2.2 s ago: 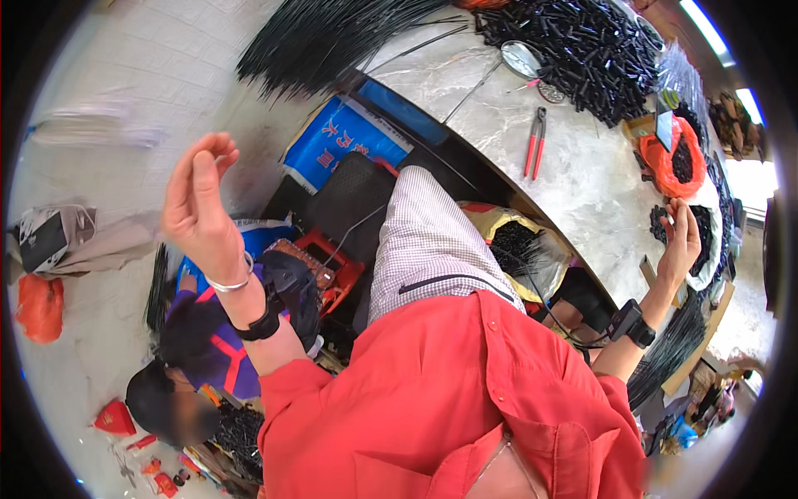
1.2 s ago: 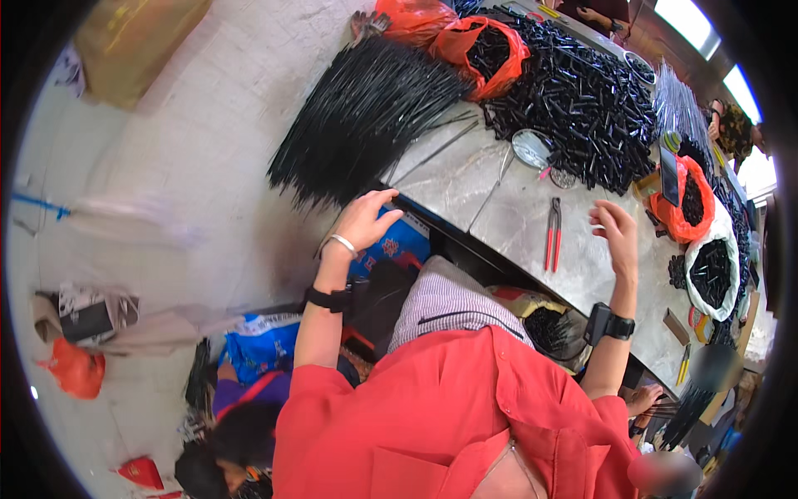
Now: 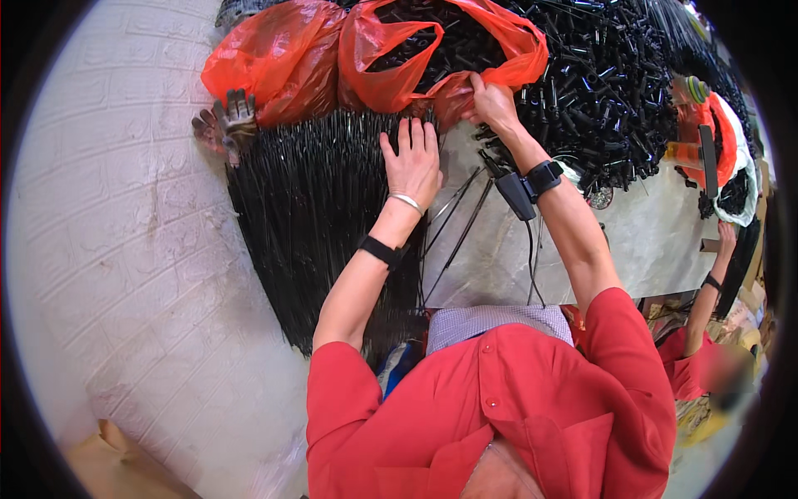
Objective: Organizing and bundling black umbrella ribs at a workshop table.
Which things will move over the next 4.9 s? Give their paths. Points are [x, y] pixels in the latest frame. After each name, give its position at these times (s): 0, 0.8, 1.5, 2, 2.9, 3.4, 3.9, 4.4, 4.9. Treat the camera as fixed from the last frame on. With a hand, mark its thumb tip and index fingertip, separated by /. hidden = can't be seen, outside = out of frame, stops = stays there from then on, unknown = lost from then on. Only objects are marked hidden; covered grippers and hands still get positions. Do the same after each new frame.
open red plastic bag of black parts: [443, 52] [445, 51] [443, 47] [442, 48] [444, 49] [433, 55] [421, 48] stops
left hand: [431, 168]/[427, 124] [391, 87]/[381, 82] [369, 0]/outside [350, 5]/[345, 3] outside outside [331, 208]/[255, 195] [317, 178]/[256, 182] [296, 206]/[242, 200]
right hand: [471, 71]/[465, 97] [483, 63]/[472, 81] [482, 73]/[477, 82] [428, 112]/[410, 104] [382, 122]/[380, 107] [374, 118]/[368, 111] [388, 112]/[382, 104] [394, 129]/[385, 106] [499, 194]/[487, 182]

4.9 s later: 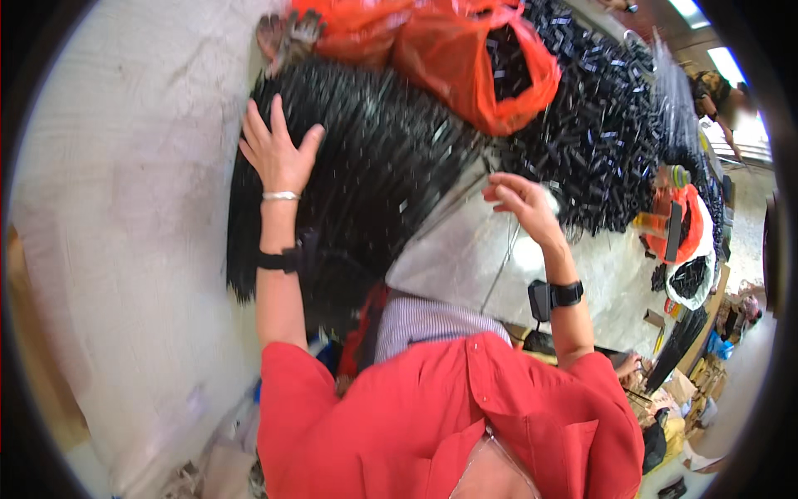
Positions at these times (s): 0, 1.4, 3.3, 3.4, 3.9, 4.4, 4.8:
left hand: [319, 127]/[277, 96] [428, 317]/[429, 312] [406, 293]/[406, 285] [419, 297]/[417, 289] [364, 290]/[356, 280] [372, 290]/[371, 283] [376, 302]/[375, 299]
right hand: [498, 189]/[489, 179] [488, 346]/[481, 342] [431, 342]/[426, 341] [428, 348]/[426, 340] [441, 357]/[443, 351] [465, 353]/[470, 349] [464, 359]/[469, 353]

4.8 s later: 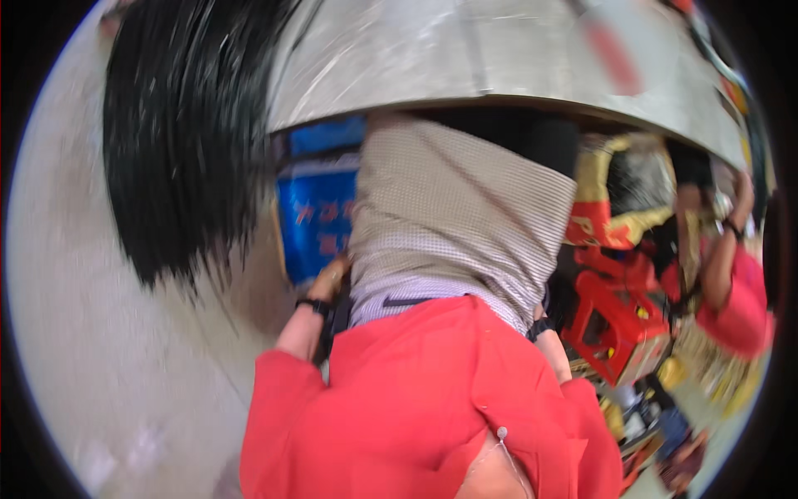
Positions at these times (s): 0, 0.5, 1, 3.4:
left hand: [359, 252]/[361, 252] [356, 300]/[351, 289] [352, 241]/[349, 237] unknown
right hand: [529, 281]/[532, 272] [660, 251]/[654, 241] [564, 228]/[560, 219] unknown

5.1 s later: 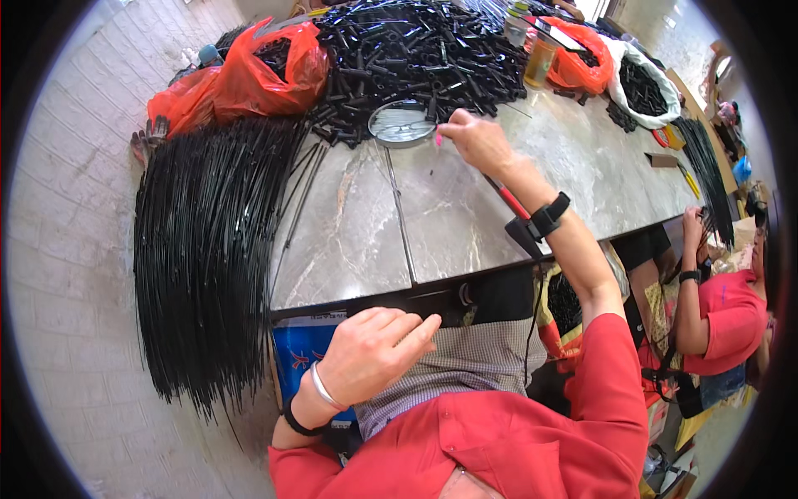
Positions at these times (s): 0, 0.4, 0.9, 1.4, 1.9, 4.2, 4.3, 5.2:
eyeglasses with pink tie: [405, 127] [397, 128] [443, 174] [441, 395] [444, 446] hidden hidden hidden
left hand: [431, 348]/[436, 320] [406, 328]/[408, 303] [357, 272]/[330, 234] [317, 396]/[310, 380] outside/[313, 493] outside [268, 355]/[262, 335] [192, 450]/[193, 438]
right hand: [457, 138]/[441, 135] [436, 134]/[431, 130] [440, 172]/[436, 163] [551, 403]/[542, 386] [551, 483]/[554, 485] unknown

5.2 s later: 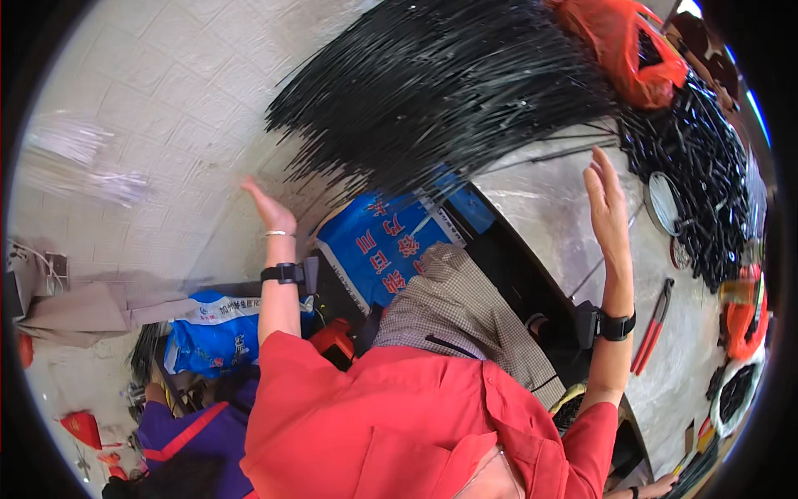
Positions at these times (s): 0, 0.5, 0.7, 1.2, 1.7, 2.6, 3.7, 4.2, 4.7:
small bunch of black umbrella ribs: [561, 151] [561, 151] [561, 151] [561, 151] [561, 151] [561, 151] [522, 185] [522, 188] [541, 217]
left hand: [241, 183]/[248, 172] [261, 169]/[271, 159] [239, 220]/[251, 203] [306, 135]/[322, 128] [244, 128]/[268, 116] [458, 211]/[452, 167] [464, 247]/[472, 222] [499, 189]/[529, 165] [507, 142]/[524, 107]
right hand: [581, 181]/[586, 159] [571, 156]/[581, 143] [582, 160]/[586, 149] [576, 170]/[585, 160] [581, 179]/[587, 168] [538, 213]/[533, 197] [507, 194]/[498, 199] [513, 200]/[506, 198] [548, 219]/[541, 215]

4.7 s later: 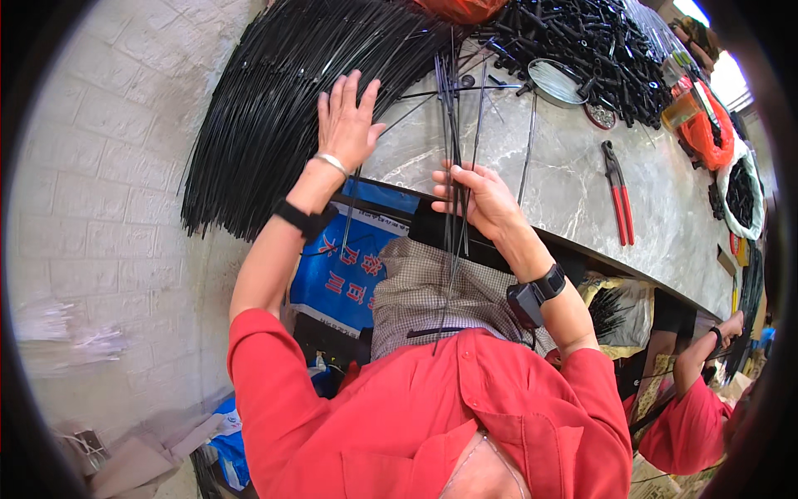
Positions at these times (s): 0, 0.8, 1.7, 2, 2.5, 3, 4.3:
small bunch of black umbrella ribs: [454, 168] [409, 145] [433, 151] [437, 150] [419, 132] [419, 158] [384, 131]
left hand: [384, 123]/[379, 85] [430, 136]/[431, 144] [439, 148]/[442, 149] [451, 134]/[453, 144] [426, 131]/[435, 130] [416, 133]/[435, 140] [419, 142]/[411, 126]
right hand: [453, 166]/[447, 166] [420, 203]/[425, 192] [449, 160]/[440, 176] [466, 147]/[452, 151] [484, 109]/[477, 95] [508, 95]/[503, 80] [533, 455]/[530, 455]

